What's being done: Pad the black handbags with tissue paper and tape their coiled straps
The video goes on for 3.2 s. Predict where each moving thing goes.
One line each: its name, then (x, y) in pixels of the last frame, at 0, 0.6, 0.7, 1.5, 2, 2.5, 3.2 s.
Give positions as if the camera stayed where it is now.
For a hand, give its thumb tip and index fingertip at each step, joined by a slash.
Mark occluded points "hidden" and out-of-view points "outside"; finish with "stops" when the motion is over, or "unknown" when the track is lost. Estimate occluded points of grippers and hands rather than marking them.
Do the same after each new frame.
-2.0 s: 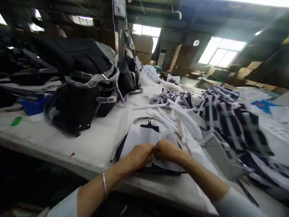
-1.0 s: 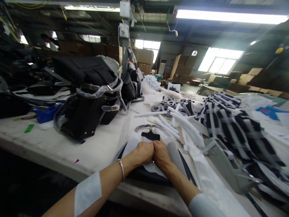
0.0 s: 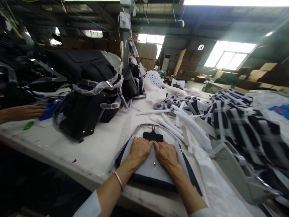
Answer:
left hand: (152, 143)/(150, 145) (148, 142)/(146, 130) (148, 143)/(145, 129) (154, 151)/(155, 153) (152, 149)/(153, 150) (151, 190)/(157, 182) (151, 187)/(157, 178)
right hand: (155, 142)/(157, 149) (156, 143)/(164, 132) (157, 142)/(164, 131) (166, 159)/(156, 154) (158, 165)/(150, 161) (159, 170)/(150, 165) (155, 168)/(153, 173)

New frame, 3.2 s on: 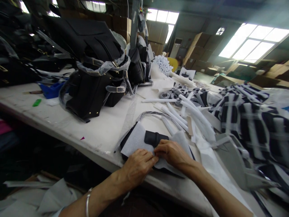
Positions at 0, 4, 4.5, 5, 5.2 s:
black handbag: (155, 150) (154, 144) stops
flat white foam pad: hidden (220, 100) (154, 141) (151, 136) (152, 143)
right hand: (158, 152)/(155, 156) (228, 90)/(223, 92) (152, 146)/(151, 139) (154, 146)/(155, 136) (156, 154)/(151, 143)

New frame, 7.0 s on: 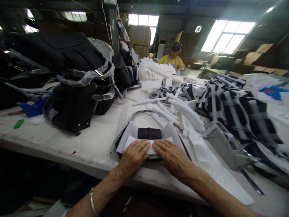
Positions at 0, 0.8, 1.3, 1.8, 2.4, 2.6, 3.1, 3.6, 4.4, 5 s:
white foam tube: (186, 111) (186, 111) (186, 111) (186, 105) (145, 190) (152, 166) hidden hidden (133, 157) (129, 158)
right hand: (159, 159)/(152, 146) (157, 149)/(153, 148) (172, 123)/(169, 121) (191, 112)/(193, 110) (171, 193)/(164, 191) (166, 171)/(162, 170) (167, 161)/(161, 159) (166, 153)/(161, 150) (177, 146)/(176, 149) (174, 144)/(172, 142)

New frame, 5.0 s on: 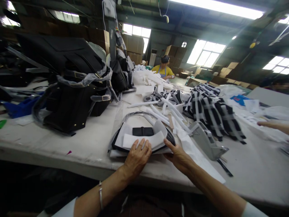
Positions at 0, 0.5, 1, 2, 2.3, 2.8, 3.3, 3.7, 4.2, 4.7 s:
black handbag: (143, 140) (141, 140) (140, 138) (135, 136) (136, 137) (134, 137) stops
white tissue paper sheet: (127, 130) (126, 130) (126, 128) (124, 124) (126, 124) (126, 125) (125, 125) stops
flat white foam pad: (144, 142) (141, 141) (139, 140) (133, 136) stops
white foam tube: (126, 154) (148, 152) (150, 149) (144, 147) (147, 147) (144, 148) (142, 148) stops
left hand: (148, 151)/(151, 145) (147, 152)/(151, 143) (147, 154)/(150, 144) (133, 145)/(143, 140) stops
right hand: (166, 138)/(165, 138) (164, 157)/(163, 152) (159, 147)/(162, 146) (189, 154)/(188, 153) (192, 155)/(188, 157) (197, 164)/(194, 163) (198, 163)/(196, 165) (198, 157)/(197, 160) (199, 157)/(197, 158) (194, 156)/(193, 158)

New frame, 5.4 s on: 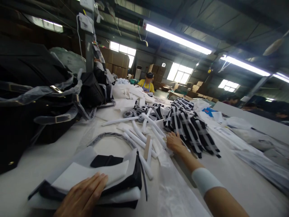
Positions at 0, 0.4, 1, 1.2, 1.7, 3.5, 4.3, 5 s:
black handbag: (96, 178) (97, 175) (99, 172) (97, 173) (96, 175) (92, 144) stops
white tissue paper sheet: (84, 157) (86, 156) (89, 154) (88, 154) (84, 156) hidden hidden hidden
white foam tube: (103, 200) (105, 198) (107, 195) (104, 195) (103, 194) (91, 146) (97, 148) (95, 147)
right hand: (168, 139)/(166, 139) (156, 129)/(157, 127) (164, 143)/(163, 140) (166, 139)/(162, 138) (167, 178)/(170, 179) unknown

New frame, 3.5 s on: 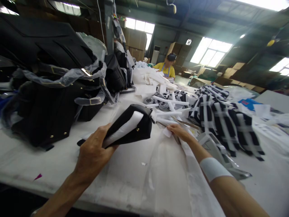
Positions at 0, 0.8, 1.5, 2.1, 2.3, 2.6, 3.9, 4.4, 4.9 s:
black handbag: (124, 128) (127, 130) (126, 129) (127, 130) (128, 130) (130, 133) (145, 156) stops
white foam tube: (124, 130) (128, 132) (126, 130) (129, 132) (130, 133) (133, 135) hidden hidden hidden
white foam tube: hidden hidden (175, 121) (177, 133) (193, 121) (187, 119) (189, 124) stops
left hand: (116, 137)/(115, 124) (117, 139)/(118, 125) (116, 139)/(115, 125) (117, 139)/(117, 127) (117, 139)/(118, 126) (118, 141)/(122, 129) (150, 177)/(157, 164) (147, 176)/(154, 163) (146, 177)/(153, 165)

